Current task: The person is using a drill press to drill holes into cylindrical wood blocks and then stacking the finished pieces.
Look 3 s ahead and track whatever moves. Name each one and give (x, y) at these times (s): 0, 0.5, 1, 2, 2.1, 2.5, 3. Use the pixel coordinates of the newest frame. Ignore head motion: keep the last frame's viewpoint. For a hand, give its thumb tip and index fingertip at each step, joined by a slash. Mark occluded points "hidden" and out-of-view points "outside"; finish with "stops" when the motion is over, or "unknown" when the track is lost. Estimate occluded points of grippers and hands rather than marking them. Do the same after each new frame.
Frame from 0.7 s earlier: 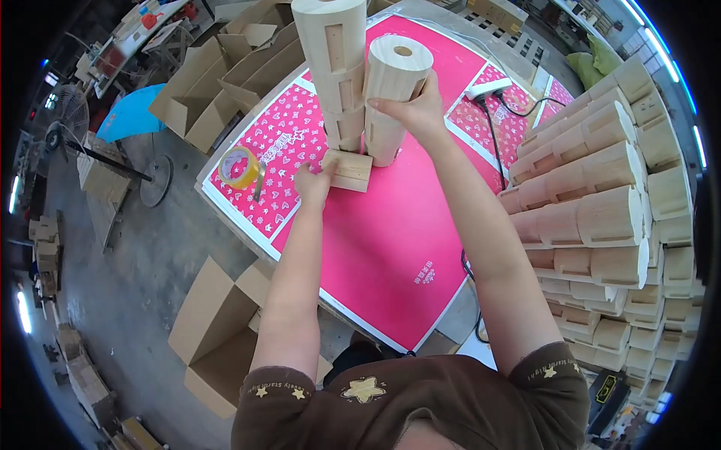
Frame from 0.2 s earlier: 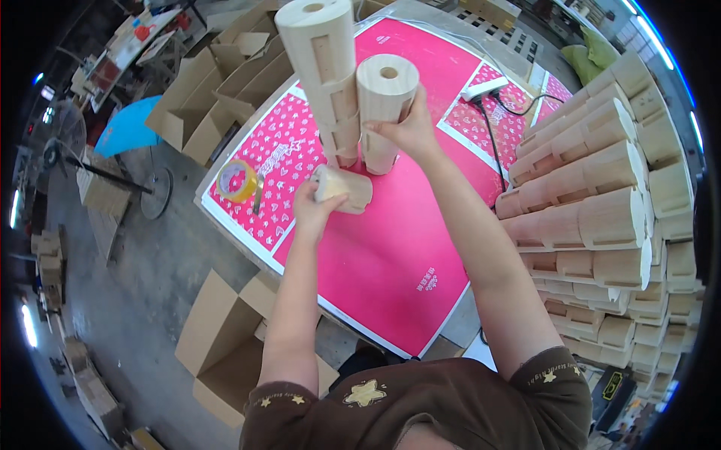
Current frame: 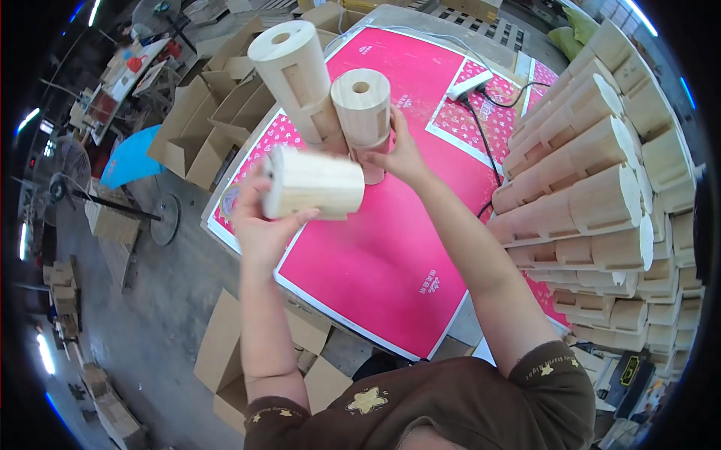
cylindrical wood block with drilled hole: (315, 183) (417, 40) (390, 52) hidden hidden hidden hidden
left hand: (316, 208)/(281, 177) (367, 59)/(338, 20) (345, 60)/(322, 28) (601, 310)/(632, 262) (627, 328)/(661, 289) unknown
right hand: (362, 156)/(391, 104) (437, 268)/(455, 231) (476, 334)/(496, 311) unknown

